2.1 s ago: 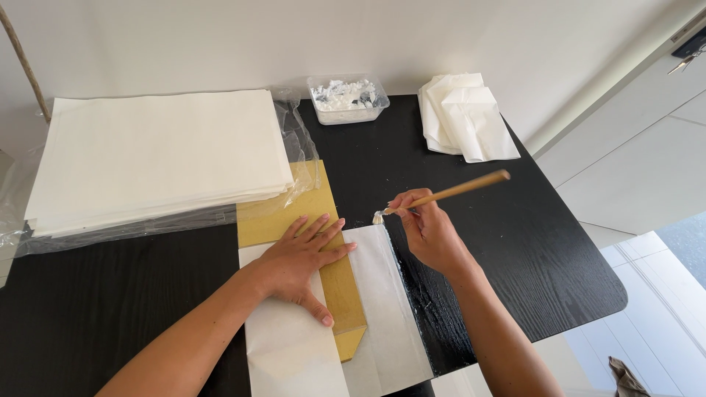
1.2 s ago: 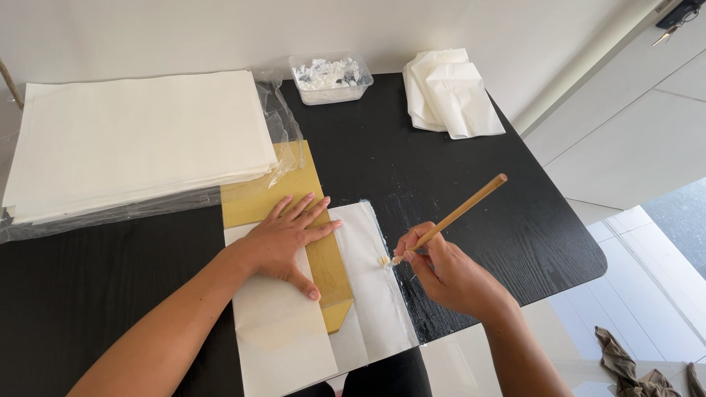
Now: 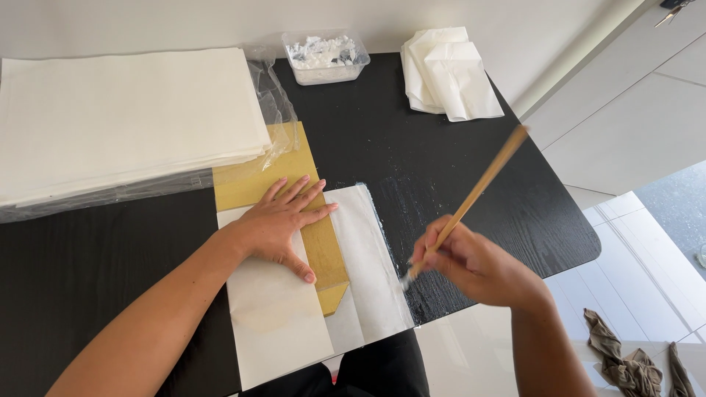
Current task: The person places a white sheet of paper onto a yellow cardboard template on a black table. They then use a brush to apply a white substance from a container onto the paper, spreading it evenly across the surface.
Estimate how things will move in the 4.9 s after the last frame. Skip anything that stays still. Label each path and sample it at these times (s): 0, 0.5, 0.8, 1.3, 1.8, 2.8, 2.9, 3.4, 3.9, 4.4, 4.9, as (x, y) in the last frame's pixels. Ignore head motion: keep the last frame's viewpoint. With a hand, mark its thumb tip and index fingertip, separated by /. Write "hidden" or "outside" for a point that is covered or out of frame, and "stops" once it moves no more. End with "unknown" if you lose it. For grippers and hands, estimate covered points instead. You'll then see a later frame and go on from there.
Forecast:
wooden-handled glue brush: (466, 205) (481, 262) (476, 278) (475, 223) (448, 171) (442, 169) (444, 176) (458, 227) (458, 272) (461, 211) (438, 166)
right hand: (426, 260)/(425, 251) (444, 297)/(445, 301) (451, 322)/(446, 320) (433, 260)/(430, 261) (405, 200)/(406, 193) (396, 187)/(402, 182) (399, 197)/(405, 192) (426, 262)/(425, 265) (440, 313)/(436, 315) (418, 243)/(418, 240) (399, 197)/(403, 191)

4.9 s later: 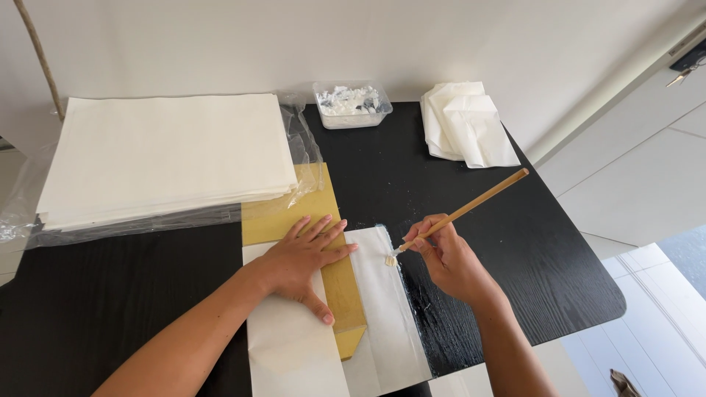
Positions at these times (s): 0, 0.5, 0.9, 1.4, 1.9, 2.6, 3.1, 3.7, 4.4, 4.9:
wooden-handled glue brush: (458, 213) (445, 194) (454, 211) (473, 245) (482, 289) (520, 274) (469, 125) (372, 112) stops
left hand: (337, 331)/(355, 250) (331, 327)/(357, 246) (336, 332)/(355, 249) (337, 333)/(354, 249) (332, 326)/(357, 246) (333, 326)/(358, 245) (349, 308)/(350, 241) (345, 300)/(351, 235) (345, 302)/(349, 230) (348, 309)/(346, 236)
right hand: (418, 241)/(423, 235) (405, 211)/(408, 207) (411, 226)/(416, 223) (430, 274)/(434, 269) (449, 330)/(454, 331) (481, 319)/(478, 309) (421, 135)/(431, 129) (355, 109)/(354, 108) (352, 229)/(354, 210) (352, 245)/(363, 226)

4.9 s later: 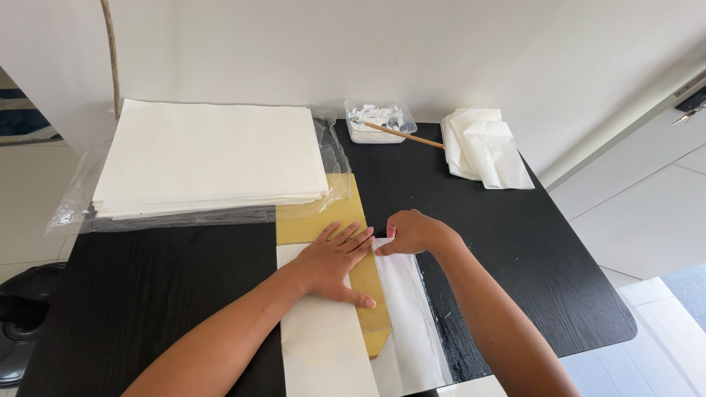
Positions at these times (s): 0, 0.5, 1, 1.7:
right hand: (378, 252)/(387, 236) (383, 248)/(395, 221) (376, 248)/(400, 223) (404, 294)/(421, 253)

